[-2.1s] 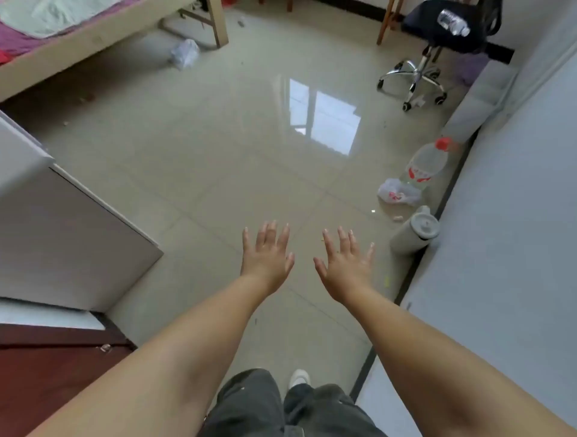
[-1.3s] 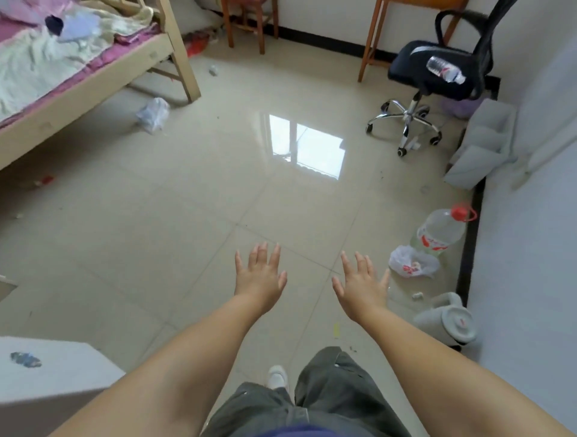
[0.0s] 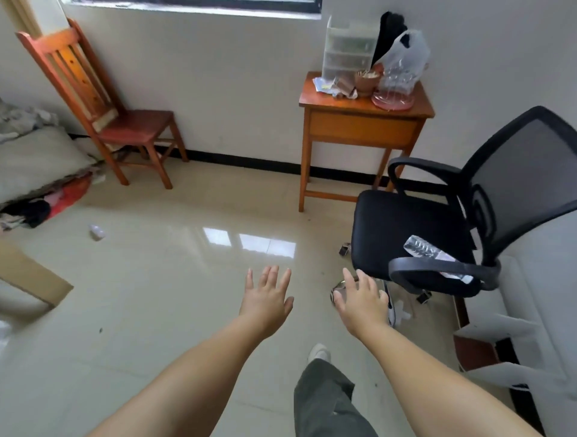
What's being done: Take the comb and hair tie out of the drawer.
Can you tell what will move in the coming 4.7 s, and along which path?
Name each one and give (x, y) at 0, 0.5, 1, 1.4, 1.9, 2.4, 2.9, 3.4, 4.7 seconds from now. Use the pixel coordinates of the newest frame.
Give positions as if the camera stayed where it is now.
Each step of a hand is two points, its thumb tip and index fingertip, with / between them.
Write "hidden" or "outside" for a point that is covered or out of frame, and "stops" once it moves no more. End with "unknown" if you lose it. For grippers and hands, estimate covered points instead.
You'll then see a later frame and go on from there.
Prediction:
teal combs: hidden hidden hidden hidden (342, 1) (342, 1) (340, 15) (343, 24) (352, 15)
left hand: (291, 292)/(286, 264) (297, 147)/(292, 134) (306, 71)/(305, 60) (324, 36)/(325, 29) (331, 32)/(333, 34) (331, 29)/(333, 34) (337, 49)/(338, 50) (332, 56)/(334, 56) (339, 52)/(338, 52)
right hand: (337, 289)/(347, 268) (334, 150)/(340, 140) (332, 75)/(339, 74) (351, 54)/(349, 49) (349, 57)/(347, 52) (350, 65)/(350, 62) (356, 43)/(357, 44) (351, 59)/(353, 57) (357, 51)/(356, 53)

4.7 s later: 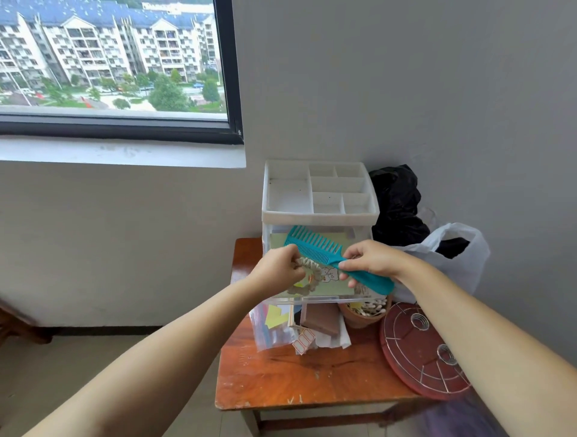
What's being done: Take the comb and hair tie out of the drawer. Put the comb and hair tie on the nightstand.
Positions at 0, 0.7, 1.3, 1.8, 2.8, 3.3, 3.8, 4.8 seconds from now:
teal combs: (335, 259) (246, 280) outside hidden hidden hidden hidden hidden
beige scrunchie hair tie: (305, 275) (183, 294) outside hidden hidden hidden hidden hidden
left hand: (298, 267)/(296, 264) (185, 283)/(188, 277) outside unknown
right hand: (340, 266)/(339, 270) (264, 274)/(259, 277) outside unknown

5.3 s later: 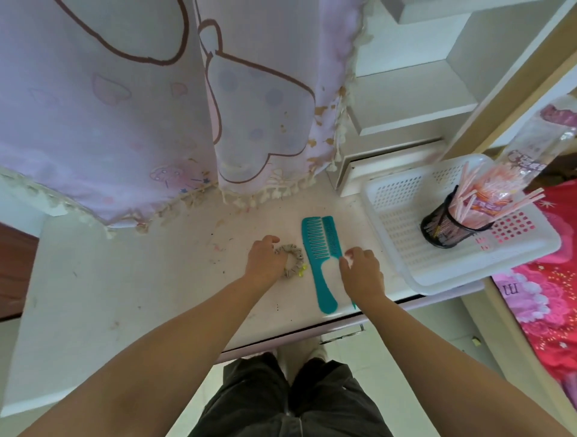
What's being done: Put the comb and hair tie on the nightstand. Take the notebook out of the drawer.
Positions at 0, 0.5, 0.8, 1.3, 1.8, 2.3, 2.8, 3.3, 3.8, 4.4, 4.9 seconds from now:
left hand: (283, 251)/(279, 238) (345, 330)/(359, 304) outside unknown
right hand: (342, 256)/(346, 253) (372, 362)/(400, 347) outside unknown

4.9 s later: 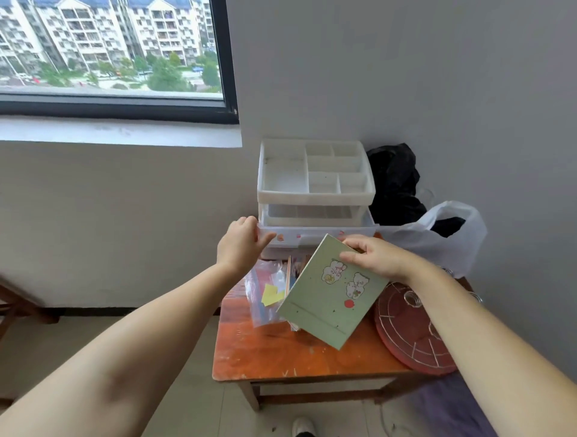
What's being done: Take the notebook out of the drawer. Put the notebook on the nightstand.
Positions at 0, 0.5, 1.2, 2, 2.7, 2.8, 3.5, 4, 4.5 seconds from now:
green cartoon notebook: (334, 291) (329, 260) outside hidden hidden hidden hidden hidden hidden
translucent plastic drawer: (316, 230) (312, 213) hidden hidden hidden hidden hidden hidden hidden
left hand: (272, 230)/(255, 237) (265, 209)/(252, 214) outside unknown
right hand: (337, 254)/(332, 257) (334, 227)/(330, 229) outside unknown

